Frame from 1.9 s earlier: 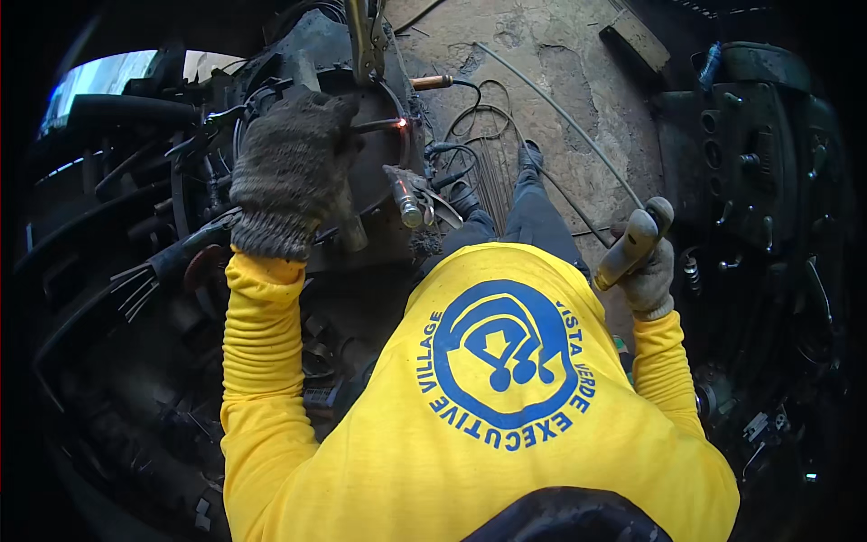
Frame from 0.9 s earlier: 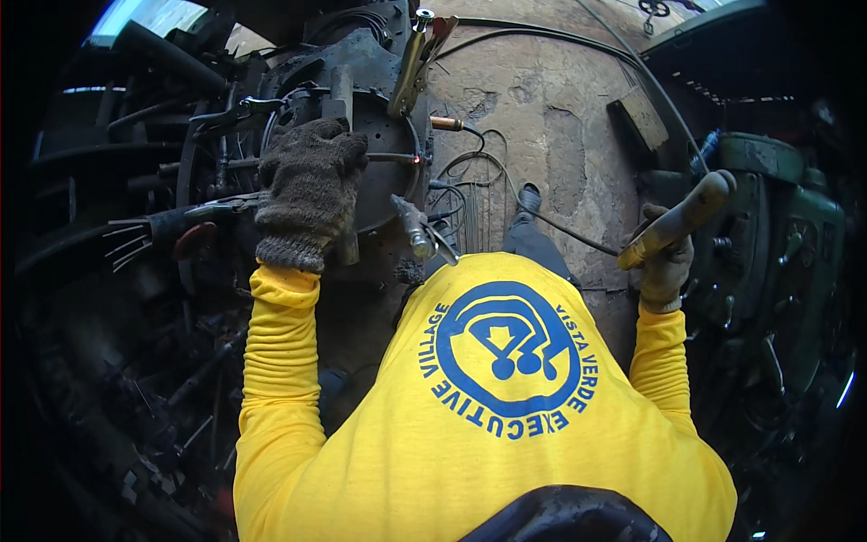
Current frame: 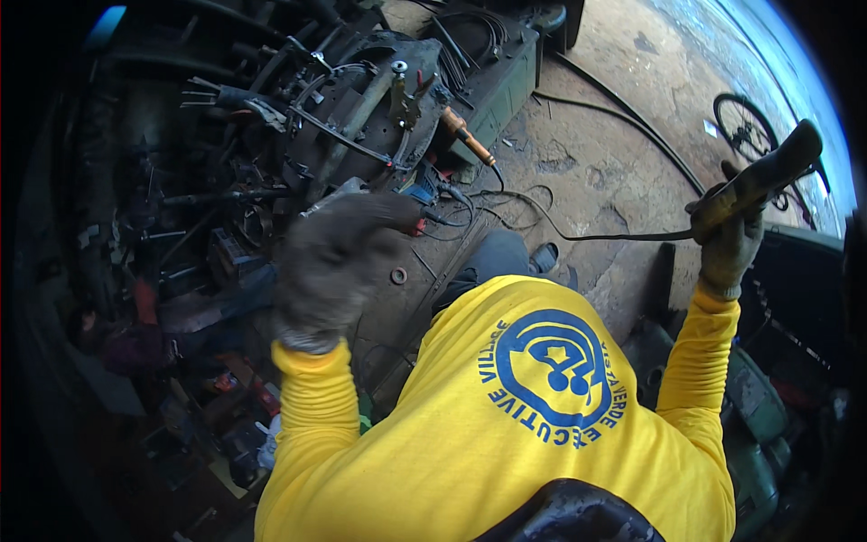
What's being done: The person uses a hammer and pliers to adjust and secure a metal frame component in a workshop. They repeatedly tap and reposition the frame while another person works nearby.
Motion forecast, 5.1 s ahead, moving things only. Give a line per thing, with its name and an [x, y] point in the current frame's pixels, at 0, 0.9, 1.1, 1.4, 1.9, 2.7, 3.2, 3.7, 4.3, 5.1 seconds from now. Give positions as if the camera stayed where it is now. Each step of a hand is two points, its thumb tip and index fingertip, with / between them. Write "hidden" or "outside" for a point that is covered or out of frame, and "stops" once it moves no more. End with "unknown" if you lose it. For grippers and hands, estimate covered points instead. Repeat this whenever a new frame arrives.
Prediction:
welding electrode holder with rod: [759, 182] outside outside outside outside [644, 51] [626, 99] [614, 114] [594, 103] [596, 82]
left hand: [406, 239]/[402, 206] [344, 126]/[328, 139] [324, 128]/[316, 145] [320, 135]/[310, 153] [326, 138]/[311, 154] [323, 139]/[307, 159] [324, 130]/[301, 151] [329, 120]/[314, 135] [326, 120]/[313, 133] [334, 118]/[323, 130]
right hand: [733, 211]/[733, 172] [647, 34]/[633, 17] [621, 17]/[605, 8] outside [609, 5]/[585, 2] [655, 74]/[638, 72] [636, 123]/[614, 110] [619, 152]/[601, 135] [604, 138]/[582, 125] [606, 116]/[590, 108]

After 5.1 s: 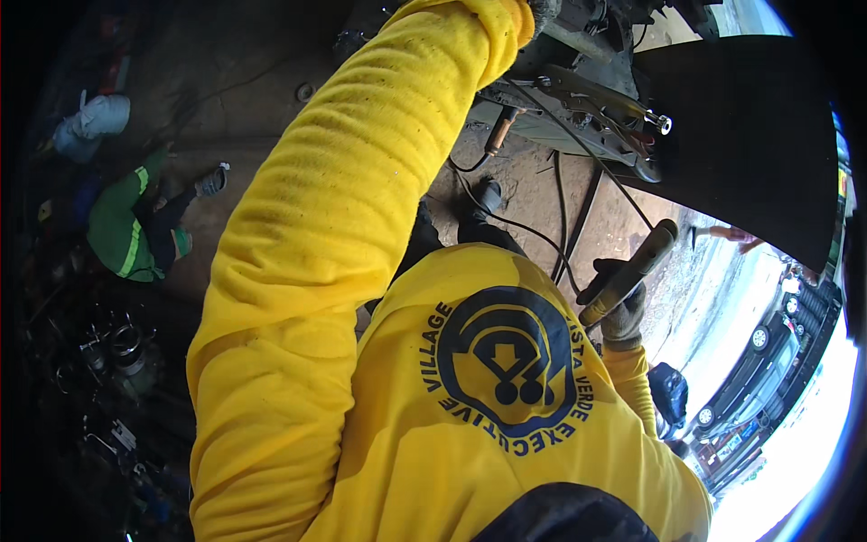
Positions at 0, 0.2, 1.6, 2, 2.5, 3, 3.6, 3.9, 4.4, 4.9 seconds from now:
welding electrode holder with rod: [630, 274] [631, 271] [589, 288] [566, 307] [505, 344] [483, 345] stops
left hand: outside outside outside outside [533, 2]/outside [505, 27]/[531, 37] [508, 27]/[527, 41] [514, 35]/[527, 42] [522, 26]/[534, 32] [506, 29]/[520, 42]
right hand: [606, 297]/[599, 261] [604, 295]/[598, 263] [565, 307]/[568, 284] [546, 320]/[554, 297] [466, 347]/[486, 327] [443, 341]/[465, 323] stops

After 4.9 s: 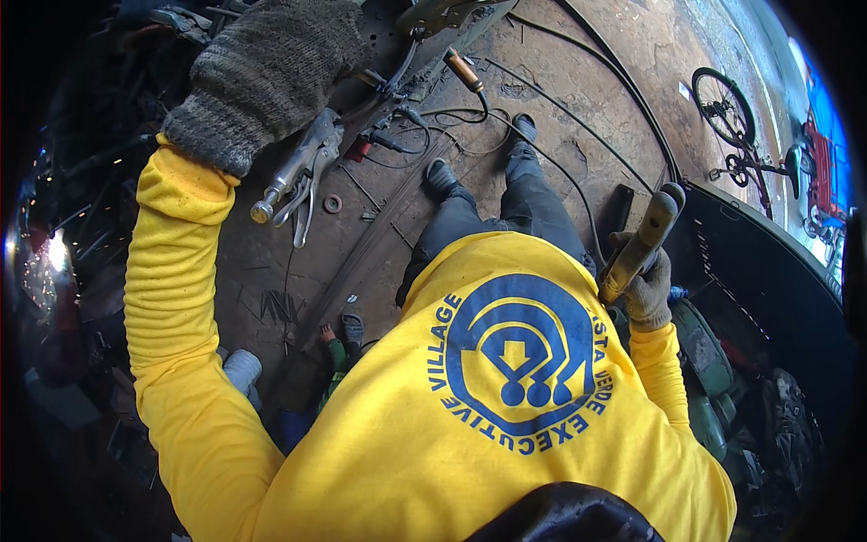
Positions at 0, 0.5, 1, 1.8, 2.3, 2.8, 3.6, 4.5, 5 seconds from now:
welding electrode holder with rod: [642, 243] [643, 240] [642, 240] [641, 244] [642, 242] [643, 243] [644, 237] [643, 234] [653, 199]
left hand: [333, 65]/[354, 52] [326, 67]/[355, 48] [342, 59]/[372, 40] [359, 57]/[386, 35] [362, 58]/[386, 33] [365, 57]/[384, 30] [359, 52]/[381, 27] [355, 52]/[382, 29] [351, 52]/[380, 29]
right hand: [610, 275]/[616, 242] [613, 273]/[619, 239] [613, 272]/[618, 237] [610, 275]/[616, 241] [610, 274]/[617, 241] [610, 274]/[615, 241] [609, 273]/[612, 227] [609, 271]/[611, 225] [625, 247]/[617, 198]

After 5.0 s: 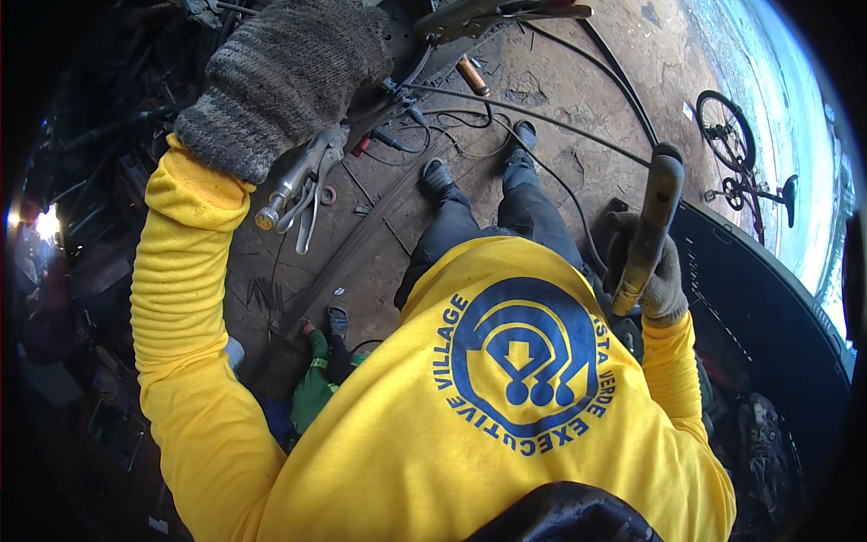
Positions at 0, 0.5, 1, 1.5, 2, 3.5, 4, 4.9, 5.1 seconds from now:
welding electrode holder with rod: [650, 228] [684, 180] [680, 177] [677, 175] [673, 175] [690, 183] [679, 179] [698, 224] [702, 246]
left hand: [365, 53]/[398, 32] [371, 49]/[400, 28] [370, 49]/[393, 28] [364, 50]/[382, 30] [360, 48]/[376, 30] [372, 39]/[375, 27] [356, 38]/[370, 20] [355, 37]/[380, 19] [355, 38]/[379, 24]
right hand: [618, 272]/[614, 222] [669, 236]/[638, 187] [662, 227]/[637, 185] [661, 223]/[635, 183] [658, 224]/[637, 182] [671, 231]/[648, 187] [662, 224]/[644, 186] [681, 262]/[659, 219] [683, 279]/[667, 233]

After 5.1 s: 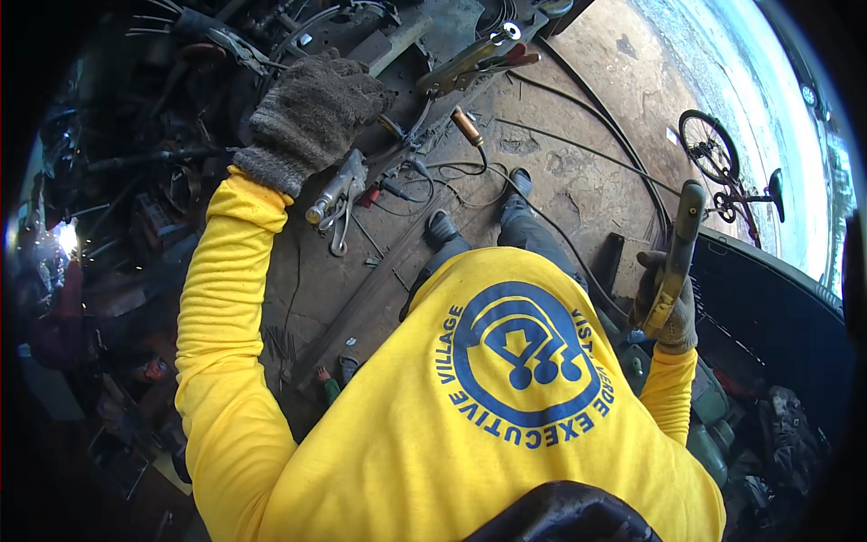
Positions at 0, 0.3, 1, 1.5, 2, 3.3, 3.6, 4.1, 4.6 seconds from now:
welding electrode holder with rod: [676, 257] [723, 267] hidden hidden hidden hidden hidden hidden hidden
locking pliers with red-tipped handle: [474, 62] [474, 62] [474, 62] [474, 62] [474, 62] [496, 56] [499, 62] [503, 72] [506, 81]
left hand: [359, 109]/[378, 97] [365, 102]/[385, 91] [313, 231]/[296, 202] [455, 158]/[431, 134] [428, 131]/[393, 111] [510, 41]/[451, 26] [503, 43]/[456, 25] [506, 49]/[458, 29] [487, 58]/[437, 47]
right hand: [660, 290]/[643, 253] [710, 294]/[691, 249] unknown

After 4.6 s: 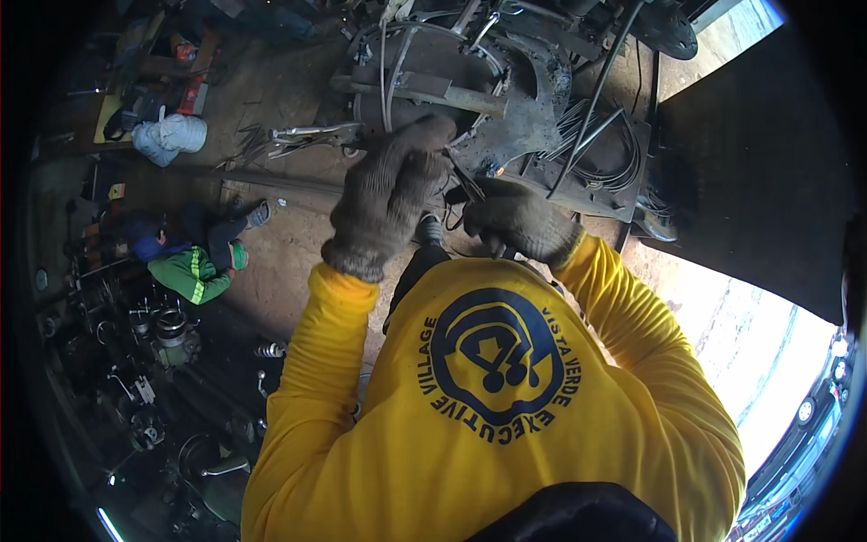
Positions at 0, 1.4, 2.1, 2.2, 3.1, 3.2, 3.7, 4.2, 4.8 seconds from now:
locking pliers with red-tipped handle: [470, 192] [420, 221] [428, 210] [431, 209] [443, 162] [448, 165] [459, 156] [454, 155] [469, 144]
left hand: [439, 163]/[440, 127] [387, 189]/[423, 162] [391, 167]/[421, 132] [400, 164]/[431, 136] [476, 146]/[460, 143] [473, 151]/[455, 144] [415, 120]/[396, 96] [406, 86]/[386, 87] [403, 100]/[374, 68]
right hand: [476, 230]/[461, 225] [495, 215]/[483, 214] [498, 217]/[490, 200] [507, 212]/[492, 200] [459, 226]/[456, 169] [475, 226]/[465, 178] [492, 197]/[485, 175] [489, 197]/[472, 167] [496, 187]/[483, 157]

